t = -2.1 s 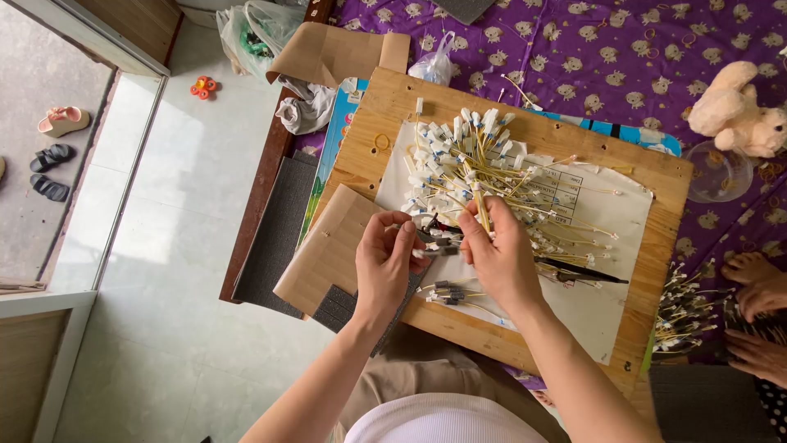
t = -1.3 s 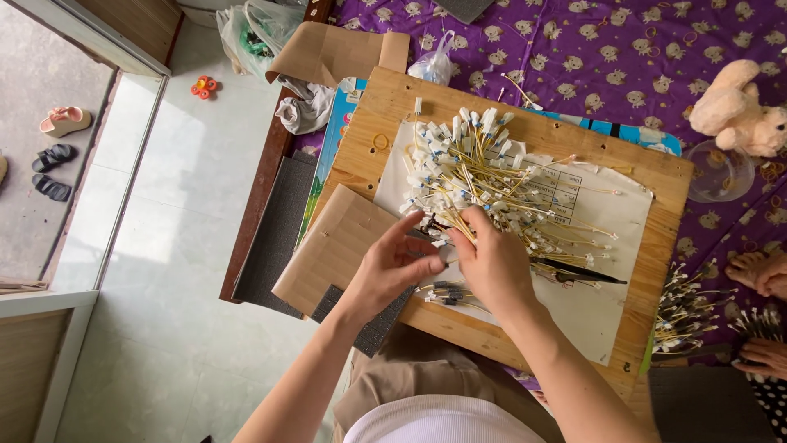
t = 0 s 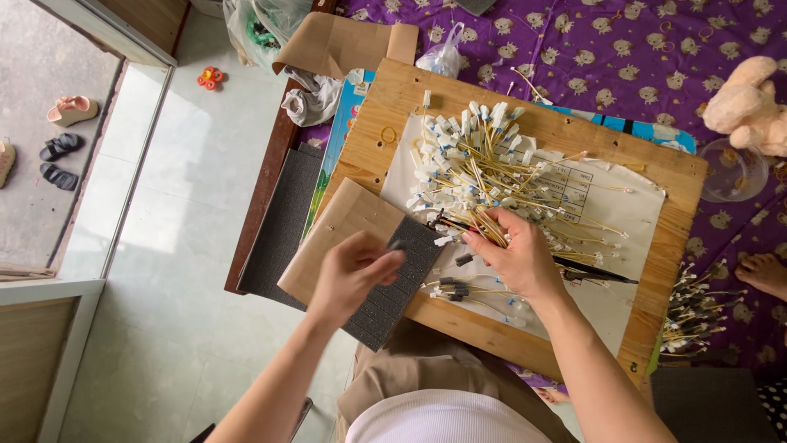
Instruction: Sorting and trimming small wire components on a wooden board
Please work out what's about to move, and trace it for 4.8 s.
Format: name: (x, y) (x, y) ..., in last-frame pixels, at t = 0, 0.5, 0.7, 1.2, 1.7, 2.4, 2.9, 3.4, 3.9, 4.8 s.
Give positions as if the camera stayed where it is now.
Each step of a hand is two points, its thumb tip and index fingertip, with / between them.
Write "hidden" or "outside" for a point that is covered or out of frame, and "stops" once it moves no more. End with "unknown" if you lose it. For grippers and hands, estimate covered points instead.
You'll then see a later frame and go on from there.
bunch of yellow wires with white connectors: (492, 231) (492, 233) (492, 233) (500, 232) (507, 247) (525, 241) (507, 252) (505, 256) (498, 262) (484, 274)
small gray foam piece: (396, 247) (450, 238) (453, 234) (464, 232) (469, 234) (469, 243) (463, 256) (457, 263) (454, 258) (443, 282)
yellow wire with white connectors: hidden hidden hidden hidden (461, 239) (475, 244) (470, 256) (467, 266) (462, 259) (453, 284)
left hand: (408, 257)/(392, 263) (458, 234)/(446, 248) (458, 227)/(448, 245) (474, 247)/(467, 248) (476, 246)/(479, 241) (468, 257)/(474, 248) (465, 261)/(464, 253) (469, 279)/(464, 235) (463, 266)/(451, 207) (439, 275)/(463, 230)
right hand: (470, 235)/(472, 225) (470, 240)/(472, 230) (469, 239)/(471, 231) (480, 236)/(483, 239) (480, 252)/(483, 251) (518, 226)/(498, 230) (480, 255)/(488, 252) (482, 264)/(491, 260) (473, 272)/(480, 266) (459, 289)/(464, 281)

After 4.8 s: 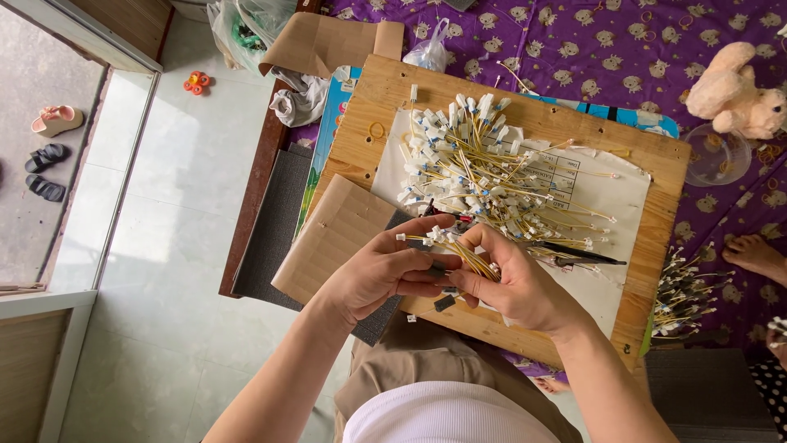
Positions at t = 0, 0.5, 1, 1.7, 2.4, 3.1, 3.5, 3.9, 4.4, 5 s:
bunch of yellow wires with white connectors: (475, 260) (474, 261) (480, 257) (491, 250) (590, 257) (496, 232) (490, 229) stops
small gray foam piece: (435, 269) (441, 266) (444, 266) (450, 255) (445, 279) hidden hidden hidden hidden hidden
yellow wire with white connectors: (445, 271) (448, 267) (451, 265) (457, 255) (470, 269) hidden hidden hidden hidden hidden
small gray foam piece: hidden hidden hidden hidden hidden hidden hidden hidden (327, 307) (445, 235)
left hand: (430, 263)/(453, 218) (435, 262)/(444, 255) (442, 261)/(444, 244) (445, 257)/(457, 240) (442, 260)/(442, 278) (435, 205)/(437, 202) (393, 228)/(392, 224) (334, 312)/(328, 293) (347, 305)/(316, 307) (451, 230)/(439, 238)
right hand: (451, 276)/(456, 267) (450, 284)/(455, 282) (456, 275)/(454, 272) (462, 263)/(463, 262) (589, 245)/(558, 242) (476, 236)/(474, 232) (465, 222)/(463, 222) (467, 222)/(465, 226) (470, 222)/(468, 220) (467, 221)/(470, 220)

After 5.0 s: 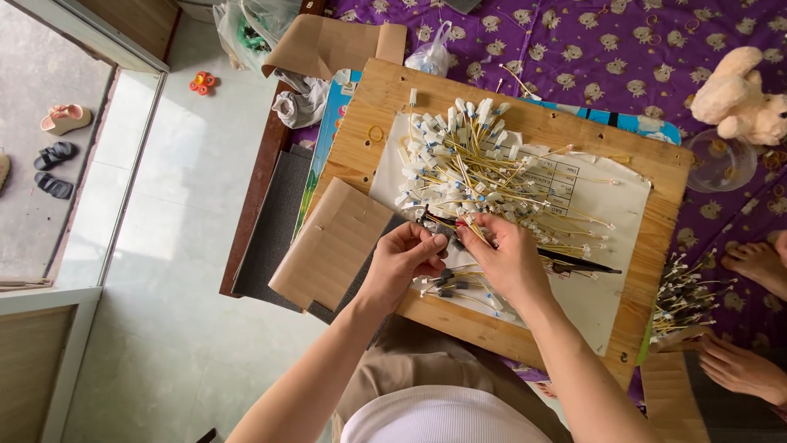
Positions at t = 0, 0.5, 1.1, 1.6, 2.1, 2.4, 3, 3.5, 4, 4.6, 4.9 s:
bunch of yellow wires with white connectors: (482, 236) (481, 235) (479, 239) (496, 230) (501, 231) (507, 233) (513, 233) (511, 241) (518, 282) (555, 277) (503, 243)
small gray foam piece: (439, 241) (439, 236) (444, 227) (453, 214) (454, 239) (453, 237) (459, 232) (469, 239) (459, 231) (456, 275) hidden
yellow wire with white connectors: hidden hidden hidden (462, 224) (465, 238) (460, 238) (473, 234) (478, 241) (473, 237) (485, 275) hidden
left hand: (445, 237)/(433, 244) (445, 231)/(431, 246) (448, 221)/(434, 240) (423, 206)/(454, 228) (453, 244)/(458, 221) (467, 251)/(462, 224) (447, 236)/(454, 195) (463, 256)/(473, 216) (441, 229)/(446, 214) (467, 276)/(472, 259) (457, 238)/(455, 229)
right hand: (461, 227)/(465, 226) (460, 226)/(460, 226) (457, 232)/(461, 223) (466, 226)/(468, 235) (468, 229)/(472, 234) (470, 238)/(473, 234) (477, 239)/(478, 238) (476, 245)/(479, 250) (480, 270)/(476, 273) (529, 266)/(511, 273) (465, 249)/(458, 239)

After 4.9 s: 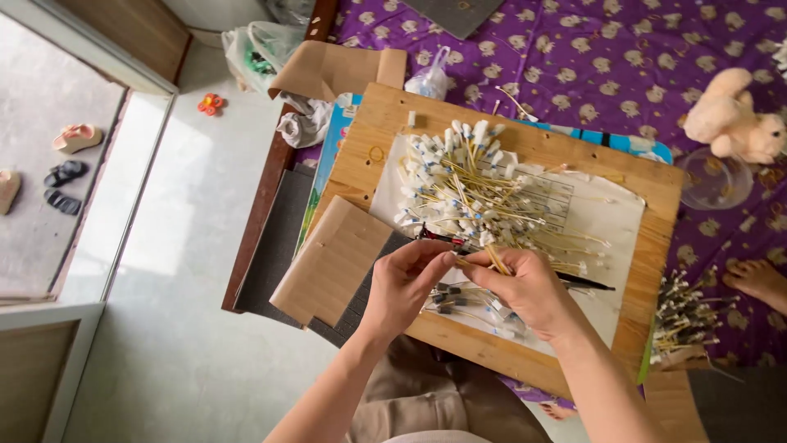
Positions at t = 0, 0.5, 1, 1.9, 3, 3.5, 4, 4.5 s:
bunch of yellow wires with white connectors: (498, 262) (470, 227) (470, 231) (467, 232) (477, 241) (472, 241) (487, 233) (501, 256)
small gray foam piece: hidden hidden hidden hidden (441, 246) (444, 242) (446, 244) (448, 261)
left hand: (453, 257)/(452, 249) (416, 214)/(418, 216) (400, 239)/(388, 220) (407, 253)/(398, 235) (440, 249)/(423, 243) (445, 236)/(426, 243) (414, 227)/(454, 247) (450, 275)/(454, 253)
right hand: (461, 268)/(454, 258) (436, 235)/(454, 238) (440, 239)/(456, 238) (439, 235)/(451, 238) (448, 241)/(454, 239) (453, 249)/(456, 242) (460, 242)/(465, 254) (468, 268)/(476, 275)

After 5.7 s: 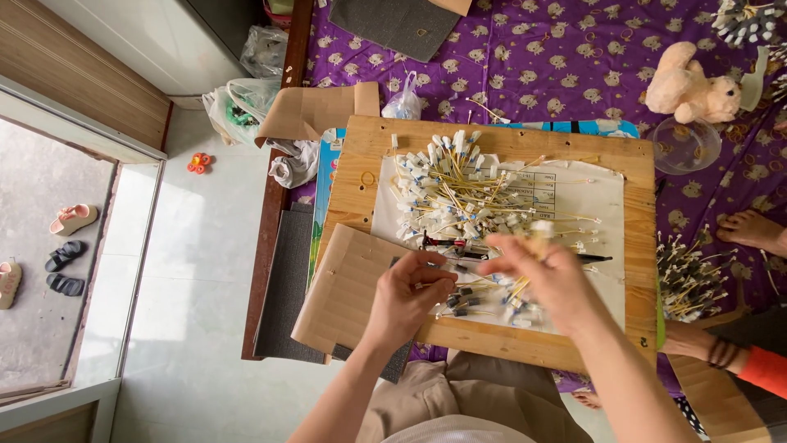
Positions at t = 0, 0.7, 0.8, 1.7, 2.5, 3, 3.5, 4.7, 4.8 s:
bunch of yellow wires with white connectors: (529, 265) (472, 250) (462, 243) (474, 241) (476, 240) (475, 239) (489, 241) (504, 251) (502, 254)
left hand: (452, 287)/(447, 261) (435, 241)/(431, 242) (431, 235)/(423, 237) (407, 281)/(389, 275) (449, 250)/(439, 266) (441, 251)/(433, 267) (403, 227)/(448, 239) (453, 275)/(443, 238) (453, 268)/(441, 233)
right hand: (495, 251)/(480, 254) (441, 252)/(443, 263) (431, 246)/(436, 256) (446, 250)/(450, 249) (453, 249)/(453, 249) (456, 247)/(463, 238) (453, 251)/(459, 258) (465, 262)/(463, 260) (462, 269)/(461, 267)

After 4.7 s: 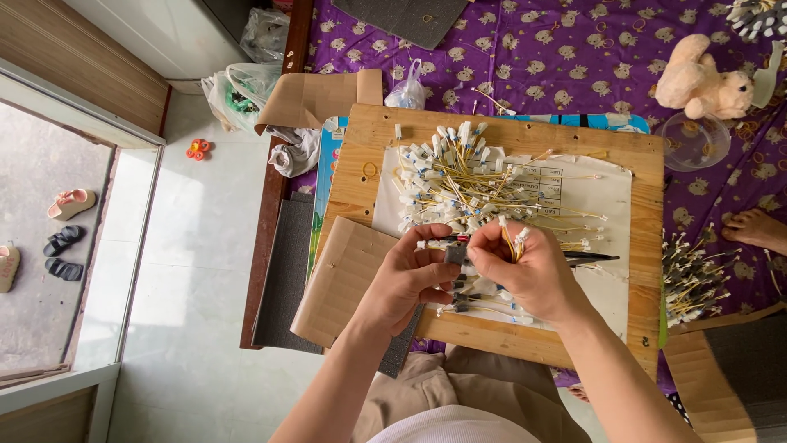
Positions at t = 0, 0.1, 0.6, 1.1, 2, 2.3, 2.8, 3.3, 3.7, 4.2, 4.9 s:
bunch of yellow wires with white connectors: (512, 247) (509, 251) (507, 256) (496, 258) (496, 239) (484, 231) (485, 238) (484, 236) (483, 236) (484, 229) (496, 237)
yellow wire with white connectors: (462, 253) (457, 256) (464, 256) (460, 270) hidden hidden hidden hidden hidden hidden hidden
small gray foam piece: hidden hidden hidden hidden hidden hidden (396, 284) (446, 247) (449, 245) (446, 239) (444, 248)
left hand: (459, 271)/(448, 232) (458, 264)/(446, 227) (436, 256)/(437, 214) (460, 283)/(455, 234) (433, 221)/(434, 233) (423, 225)/(423, 242) (403, 291)/(386, 281) (445, 252)/(436, 261) (447, 240)/(440, 258) (430, 240)/(465, 275) (449, 263)/(446, 231)
right hand: (471, 258)/(469, 256) (468, 266)/(466, 263) (472, 265)/(473, 270) (453, 274)/(455, 280) (459, 233)/(455, 243) (458, 241)/(460, 237) (459, 247)/(459, 244) (456, 246)/(457, 245) (459, 246)/(457, 245) (458, 231)/(460, 237) (455, 246)/(457, 252)

